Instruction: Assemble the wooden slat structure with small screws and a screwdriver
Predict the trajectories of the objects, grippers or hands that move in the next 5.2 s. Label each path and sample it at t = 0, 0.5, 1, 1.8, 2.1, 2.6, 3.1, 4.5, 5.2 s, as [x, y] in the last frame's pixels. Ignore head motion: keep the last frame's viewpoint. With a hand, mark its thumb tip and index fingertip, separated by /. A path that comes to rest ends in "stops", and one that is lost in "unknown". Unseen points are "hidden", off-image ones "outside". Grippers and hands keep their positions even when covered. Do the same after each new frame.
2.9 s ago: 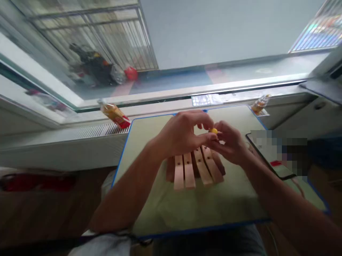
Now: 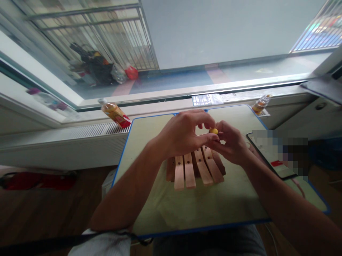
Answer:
left hand: [214, 136]/[213, 131] [215, 137]/[214, 134] [210, 134]/[217, 131] [213, 142]/[209, 130] [192, 152]/[192, 142] [210, 137]/[207, 124] [220, 133]/[215, 130] [216, 135]/[220, 134] [217, 135]/[212, 133]
right hand: [206, 142]/[216, 140] [205, 145]/[214, 139] [207, 141]/[209, 141] [206, 142]/[214, 139] [204, 140]/[217, 138] [203, 140]/[217, 139] [203, 141]/[217, 141] [207, 142]/[209, 140] [205, 143]/[215, 142]

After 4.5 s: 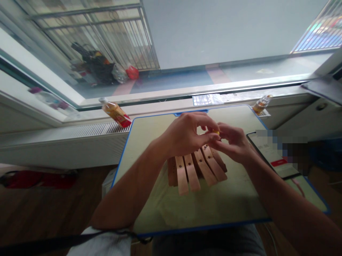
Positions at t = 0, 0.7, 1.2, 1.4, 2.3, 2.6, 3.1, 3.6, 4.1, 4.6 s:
left hand: [216, 135]/[220, 134] [217, 135]/[212, 133] [214, 133]/[217, 132] [213, 133]/[218, 132] [216, 135]/[214, 133] [213, 134]/[218, 133] [215, 136]/[215, 130] [214, 133]/[214, 133] [211, 133]/[221, 131] [216, 137]/[213, 134]

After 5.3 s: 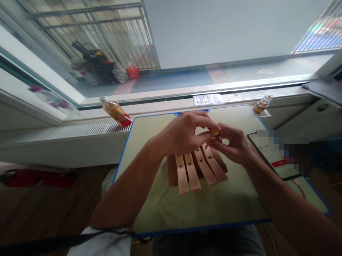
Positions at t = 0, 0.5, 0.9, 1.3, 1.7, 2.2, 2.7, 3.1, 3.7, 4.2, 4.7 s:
left hand: [212, 134]/[222, 134] [218, 136]/[215, 134] [215, 135]/[221, 135] [218, 140]/[220, 135] [219, 139]/[214, 136] [212, 137]/[218, 136] [214, 140]/[210, 134] [212, 138]/[215, 138] [210, 137]/[223, 138] [216, 139]/[212, 135] [216, 136]/[215, 136]

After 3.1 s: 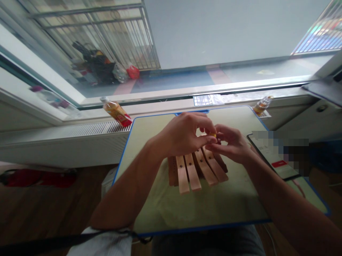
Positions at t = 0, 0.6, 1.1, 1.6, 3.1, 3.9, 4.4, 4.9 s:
left hand: [212, 138]/[215, 138] [211, 138]/[224, 138] [217, 139]/[212, 136] [217, 136]/[215, 136] [216, 136]/[215, 135] [212, 135]/[222, 136] [215, 138]/[213, 136] [212, 134]/[218, 135]

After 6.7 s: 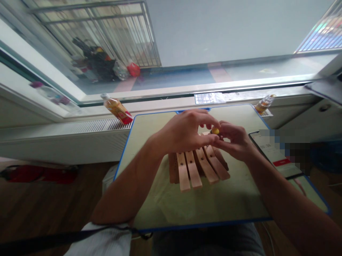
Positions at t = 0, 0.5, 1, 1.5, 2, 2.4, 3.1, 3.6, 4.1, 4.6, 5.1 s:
left hand: [216, 137]/[221, 131] [219, 136]/[216, 133] [216, 133]/[214, 133] [214, 133]/[222, 131] [219, 136]/[214, 133] [215, 133]/[216, 133] [218, 136]/[212, 132] [218, 136]/[213, 133] [215, 134]/[215, 134] [212, 142]/[210, 130] [205, 146]/[202, 134]

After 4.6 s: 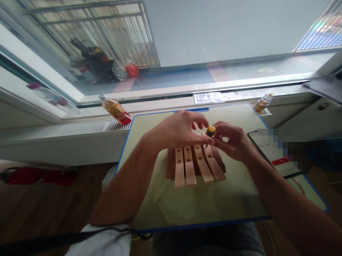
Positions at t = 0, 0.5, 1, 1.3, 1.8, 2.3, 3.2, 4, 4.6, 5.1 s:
left hand: [211, 142]/[209, 130] [203, 146]/[200, 134] [212, 131]/[214, 129] [211, 129]/[216, 128] [208, 144]/[198, 140] [215, 131]/[198, 142] [215, 128]/[203, 134] [214, 130]/[203, 136] [214, 132]/[204, 135] [214, 130]/[200, 138]
right hand: [207, 140]/[209, 139] [205, 140]/[216, 137] [204, 141]/[214, 138] [208, 140]/[208, 135] [206, 139]/[210, 135] [204, 141]/[211, 138] [208, 138]/[208, 140] [205, 140]/[210, 138] [205, 141]/[213, 138] [204, 139]/[214, 137]

